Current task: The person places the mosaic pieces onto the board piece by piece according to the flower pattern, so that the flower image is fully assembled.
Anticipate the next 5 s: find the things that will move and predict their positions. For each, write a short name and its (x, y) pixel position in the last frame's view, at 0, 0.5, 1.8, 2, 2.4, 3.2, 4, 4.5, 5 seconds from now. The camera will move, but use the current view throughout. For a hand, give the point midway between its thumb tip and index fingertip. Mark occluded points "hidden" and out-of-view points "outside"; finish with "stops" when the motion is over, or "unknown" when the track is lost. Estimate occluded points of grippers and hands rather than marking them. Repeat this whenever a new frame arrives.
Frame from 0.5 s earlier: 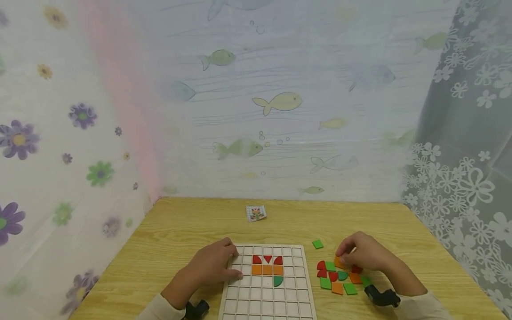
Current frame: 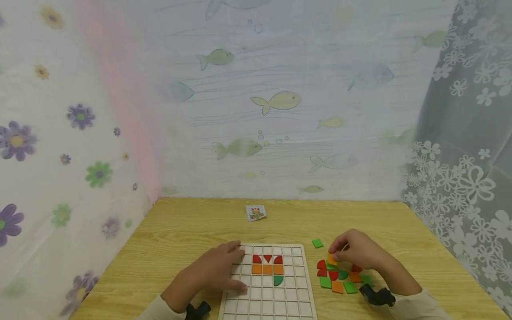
orange square tile: (332, 260) (309, 262) (272, 275) (270, 277) stops
right hand: (328, 256) (305, 258) (270, 270) (267, 272) (265, 275) (264, 279) (265, 278) (287, 271) (320, 265)

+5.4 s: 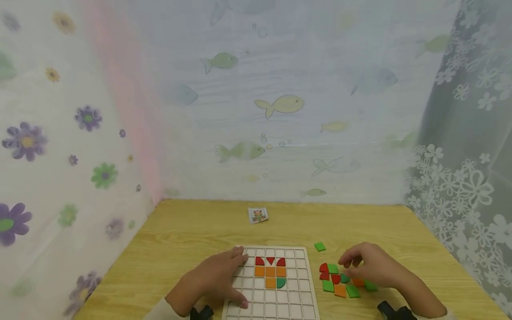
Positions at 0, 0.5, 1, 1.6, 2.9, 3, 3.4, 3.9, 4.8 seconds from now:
teal quarter-circle tile: (345, 278) (345, 278) (343, 277) (342, 274) (304, 266) (301, 265) (289, 267) (279, 273) (260, 281)
right hand: (338, 270) (339, 275) (339, 277) (340, 273) (300, 263) (297, 263) (286, 263) (274, 269) (258, 276)

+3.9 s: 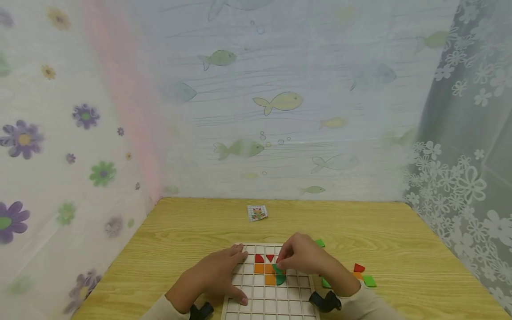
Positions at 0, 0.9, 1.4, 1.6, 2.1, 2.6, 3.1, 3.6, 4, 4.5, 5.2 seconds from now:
teal quarter-circle tile: (278, 270) (260, 278) (260, 279) (260, 279) (259, 279) (259, 279) (261, 275) stops
right hand: (273, 266) (257, 274) (257, 277) (257, 277) (257, 277) (258, 275) (259, 273) (270, 267) (287, 254) (308, 248) (334, 245)

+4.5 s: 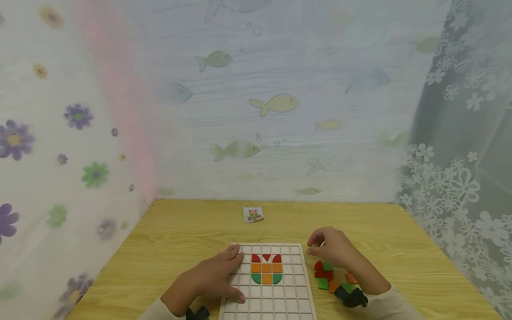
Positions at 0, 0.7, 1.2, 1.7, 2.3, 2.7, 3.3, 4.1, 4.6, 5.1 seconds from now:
green square tile: (328, 267) (328, 267) (328, 267) (328, 267) (328, 267) (326, 266) (326, 265) (313, 264) (305, 269) (298, 278)
right hand: (304, 250) (329, 246) (345, 259) (347, 268) (331, 267) (323, 266) (325, 264) (309, 262) (301, 267) (295, 275)

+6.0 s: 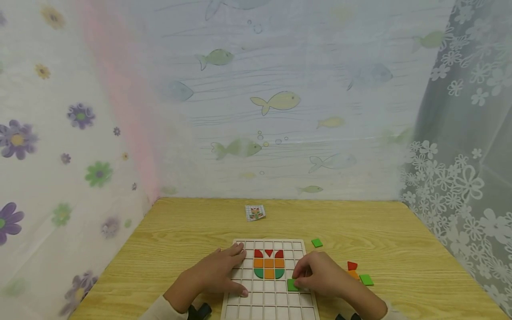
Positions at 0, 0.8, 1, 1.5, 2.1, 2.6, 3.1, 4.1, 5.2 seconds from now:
red quarter-circle tile: (317, 264) (317, 264) (317, 264) (317, 264) (317, 264) (316, 265) (317, 266) (299, 273) (283, 284)
right hand: (290, 282) (289, 284) (289, 284) (293, 277) (311, 255) (311, 264) (314, 265) (298, 268) (279, 280)

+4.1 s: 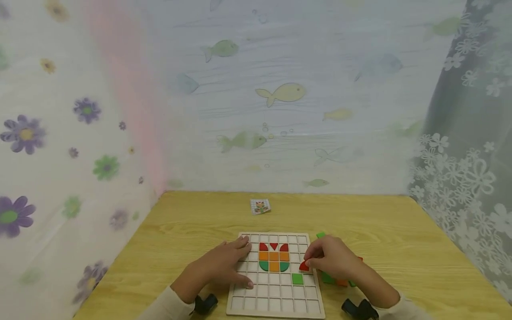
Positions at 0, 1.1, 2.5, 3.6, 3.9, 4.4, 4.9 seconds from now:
red quarter-circle tile: (304, 267) (287, 278) stops
right hand: (302, 263) (284, 273) (283, 278) (313, 265) (326, 272) (335, 281) (335, 282)

